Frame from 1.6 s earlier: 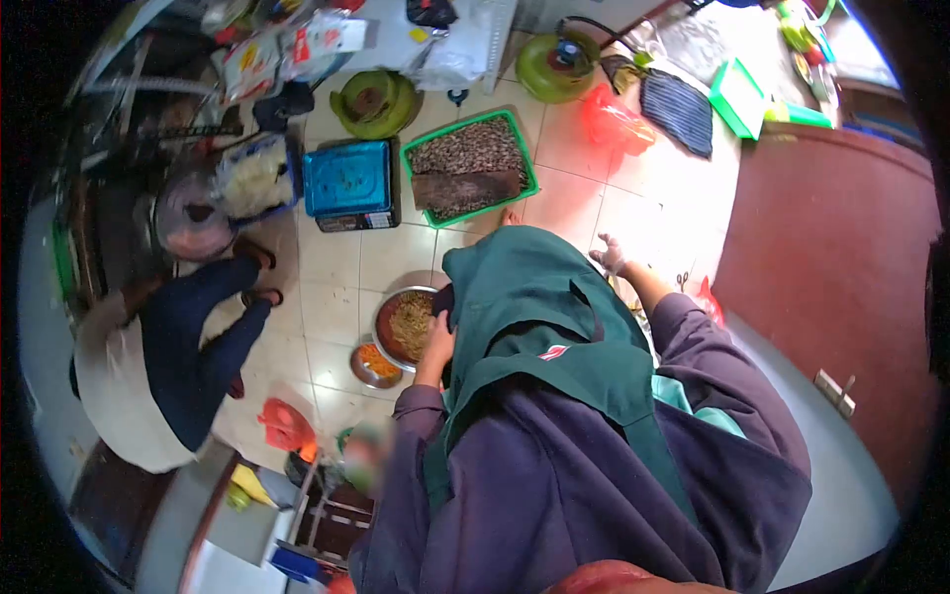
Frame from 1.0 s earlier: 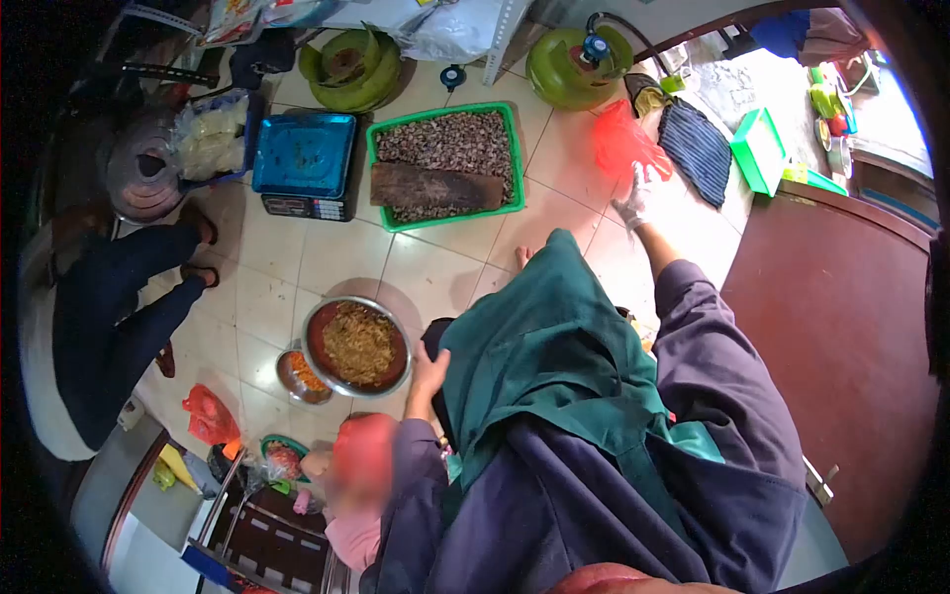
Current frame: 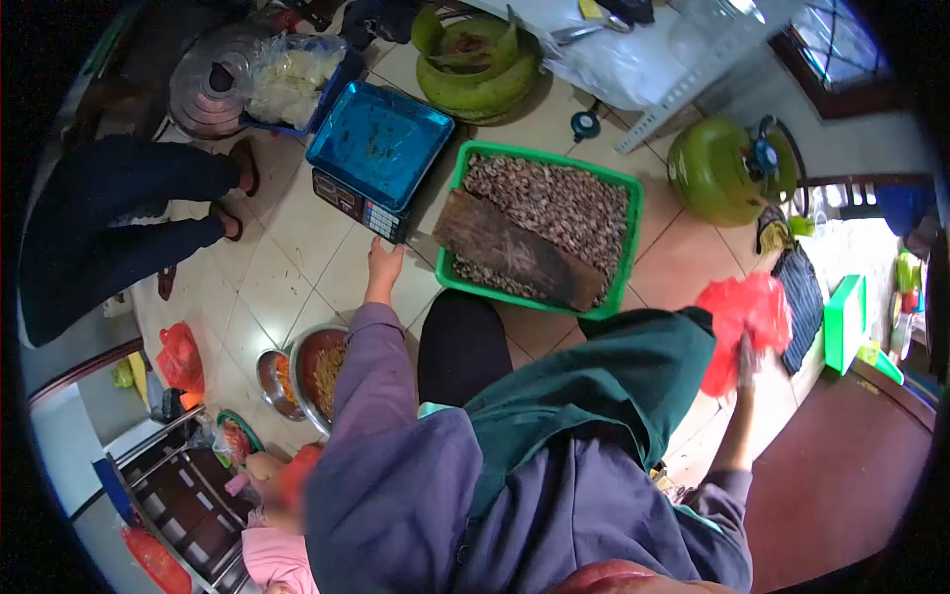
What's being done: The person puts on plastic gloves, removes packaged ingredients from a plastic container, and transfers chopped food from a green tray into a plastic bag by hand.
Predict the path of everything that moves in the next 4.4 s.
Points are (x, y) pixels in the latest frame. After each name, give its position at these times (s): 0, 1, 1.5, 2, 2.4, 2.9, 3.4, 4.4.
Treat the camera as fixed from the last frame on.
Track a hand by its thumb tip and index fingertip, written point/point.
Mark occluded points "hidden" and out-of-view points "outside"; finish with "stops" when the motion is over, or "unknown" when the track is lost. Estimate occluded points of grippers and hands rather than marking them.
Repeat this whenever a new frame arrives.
red plastic bag: (741, 324) (577, 205) (589, 185) (490, 219) (473, 326) (454, 349) (499, 353) (504, 350)
digital scale with blue pan: (377, 156) (391, 168) (384, 191) stops
wooden cutting board: (518, 251) (518, 251) (518, 251) (518, 251) (518, 251) (518, 251) (490, 237) (590, 204)
left hand: (400, 247)/(378, 237) (325, 174)/(316, 184) (329, 218)/(324, 236) (323, 242)/(327, 226) (408, 341)/(400, 310) (402, 355)/(394, 337) (451, 370)/(451, 355) (456, 366)/(455, 355)
right hand: (742, 334)/(743, 325) (590, 227)/(596, 210) (607, 201)/(609, 181) (488, 313)/(473, 284) (464, 395)/(459, 367) (485, 360)/(479, 328) (532, 300)/(530, 252) (606, 255)/(631, 216)

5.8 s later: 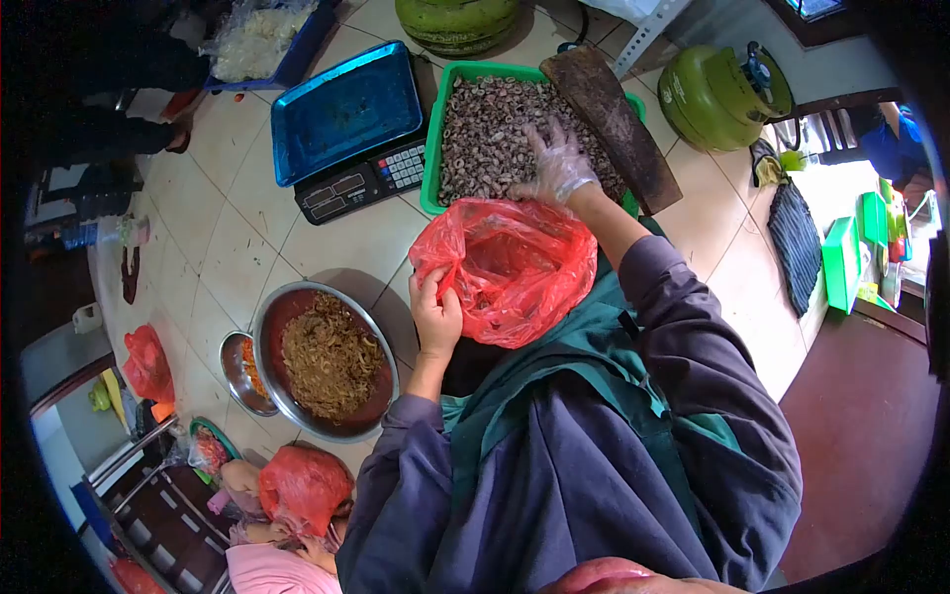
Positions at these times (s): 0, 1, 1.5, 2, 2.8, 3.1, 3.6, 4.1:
red plastic bag: (505, 270) (494, 245) (470, 250) (378, 242) stops
handful of chopped squid: hidden (557, 130) (452, 234) (372, 244) (383, 239) stops
left hand: (446, 287)/(445, 268) (420, 249)/(414, 217) (391, 268)/(382, 230) (337, 273)/(319, 258) (345, 267)/(314, 261) (337, 270)/(318, 264) (337, 263)/(321, 260) (321, 258)/(319, 250)
right hand: (521, 193)/(531, 125) (539, 134)/(534, 116) (438, 257)/(440, 222) (372, 255)/(356, 234) (445, 199)/(434, 171) (514, 195)/(516, 134) (534, 156)/(527, 134) (482, 158)/(471, 143)

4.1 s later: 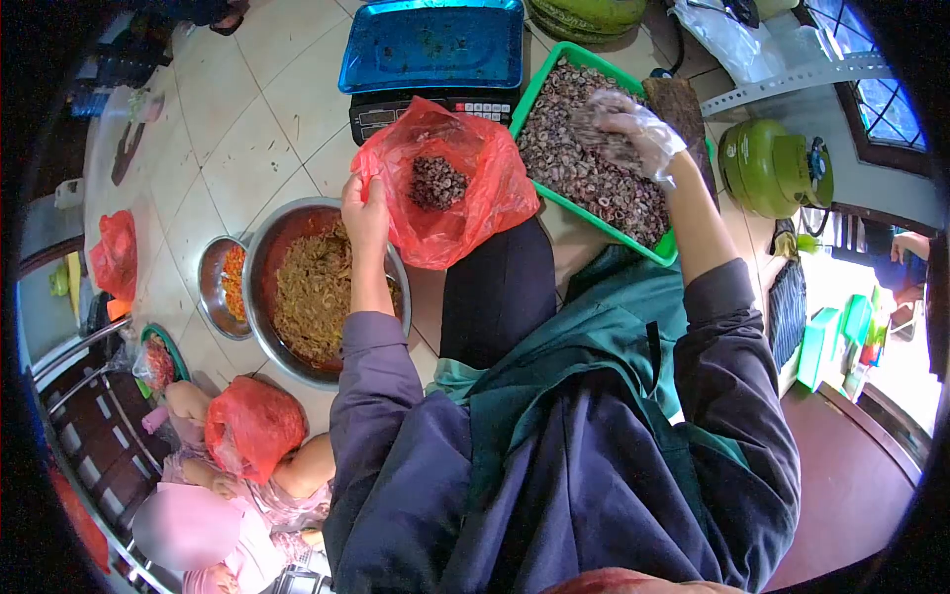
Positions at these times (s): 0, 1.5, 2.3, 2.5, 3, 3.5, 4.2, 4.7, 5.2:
left hand: (375, 178)/(372, 169) (371, 170)/(371, 156) (371, 166)/(364, 150) (373, 165)/(366, 150) (375, 171)/(368, 156) (374, 172)/(363, 157) (379, 174)/(370, 156) stops
right hand: (599, 141)/(590, 124) (582, 140)/(581, 121) (413, 156)/(408, 153) (409, 186)/(408, 156) (552, 156)/(558, 105) (571, 141)/(568, 118) (497, 130)/(472, 111) (476, 124)/(479, 109) (561, 156)/(552, 130)

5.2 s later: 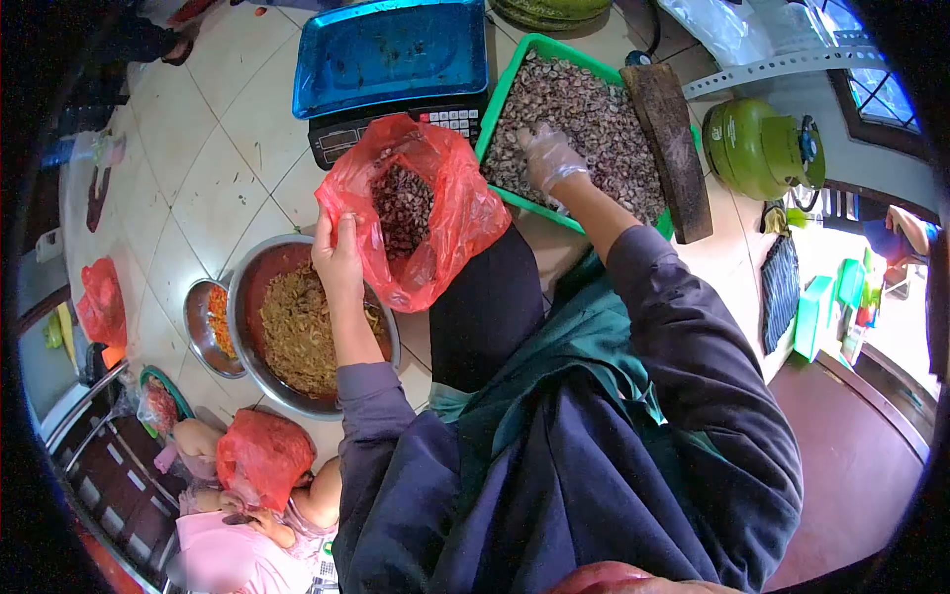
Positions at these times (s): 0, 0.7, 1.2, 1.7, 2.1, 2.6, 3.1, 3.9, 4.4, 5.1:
red plastic bag: (411, 208) (407, 212) (396, 216) (408, 208) (409, 207) (407, 212) (406, 229) (408, 206) stops
right hand: (538, 161)/(525, 133) (563, 110)/(554, 106) (375, 214)/(368, 194) (520, 128)/(533, 79) (535, 164)/(530, 138) (567, 146)/(553, 113) (430, 187)/(386, 172) (533, 145)/(548, 100) (541, 153)/(535, 133) (455, 144)/(433, 128)

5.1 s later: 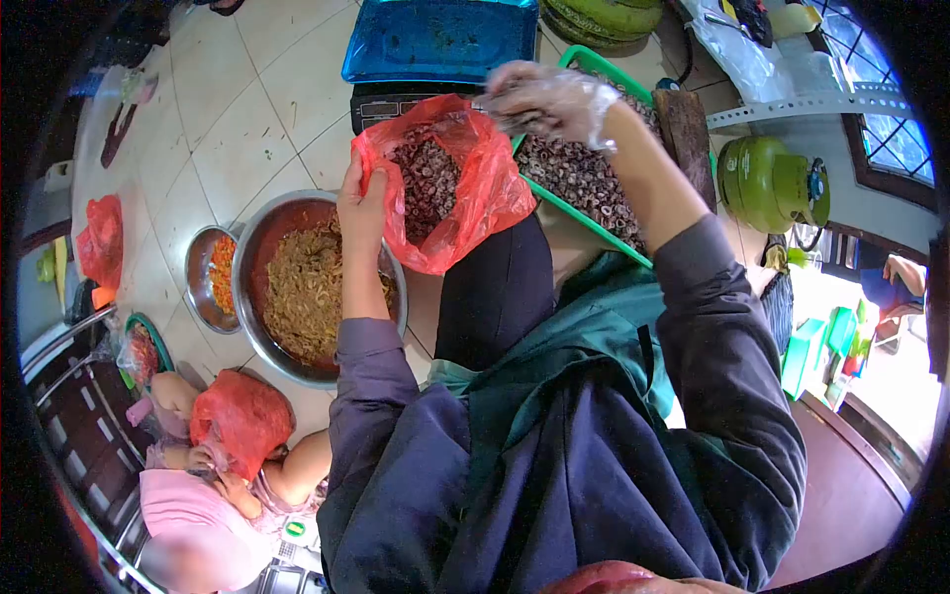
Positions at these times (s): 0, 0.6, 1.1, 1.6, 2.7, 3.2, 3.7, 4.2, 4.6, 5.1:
red plastic bag: (442, 181) (440, 180) (438, 180) (438, 179) (434, 179) (448, 161) (421, 170) stops
large steel bowl of shredded food: (312, 288) (312, 288) (312, 288) (312, 288) (312, 288) (312, 288) (312, 288) (315, 293) (313, 293) (286, 296)
left hand: (379, 170)/(364, 146) (378, 167)/(362, 145) (382, 164)/(366, 142) (378, 167)/(360, 145) (378, 162)/(358, 137) (369, 161)/(347, 124) (355, 220)/(313, 206) (402, 281)/(391, 250) (398, 281)/(391, 250) (366, 289)/(359, 264)
right hand: (510, 120)/(490, 104) (534, 119)/(526, 92) (553, 161)/(557, 128) (577, 144)/(576, 128) (435, 177)/(430, 148) (415, 148)/(412, 109) (430, 171)/(414, 141) (435, 174)/(417, 148) (448, 172)/(431, 146) (447, 171)/(430, 147)

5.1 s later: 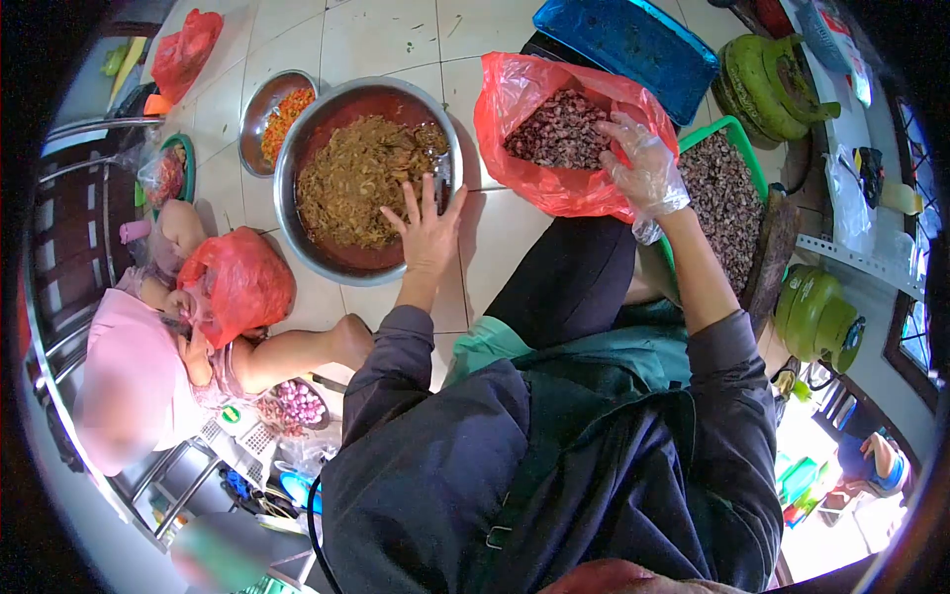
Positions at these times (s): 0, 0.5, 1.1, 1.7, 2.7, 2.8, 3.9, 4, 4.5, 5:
red plastic bag: (574, 134) (576, 136) (580, 135) (592, 141) (583, 134) stops
large steel bowl of shredded food: (368, 181) (344, 165) stops
left hand: (456, 216)/(464, 189) (415, 214)/(422, 182) (545, 116)/(501, 71) (565, 80)/(569, 75) (534, 84)/(530, 66) (535, 83)/(531, 64) (538, 89)/(539, 68) (540, 89)/(541, 67) (538, 88)/(542, 69) (532, 87)/(535, 65)
right hand: (610, 156)/(606, 126) (737, 174)/(749, 158) (692, 230)/(696, 204) (742, 235)/(742, 201) (716, 152)/(714, 136) (710, 157)/(717, 145) (740, 225)/(728, 187) (746, 202)/(742, 166) (580, 136)/(565, 107) (702, 170)/(723, 155)

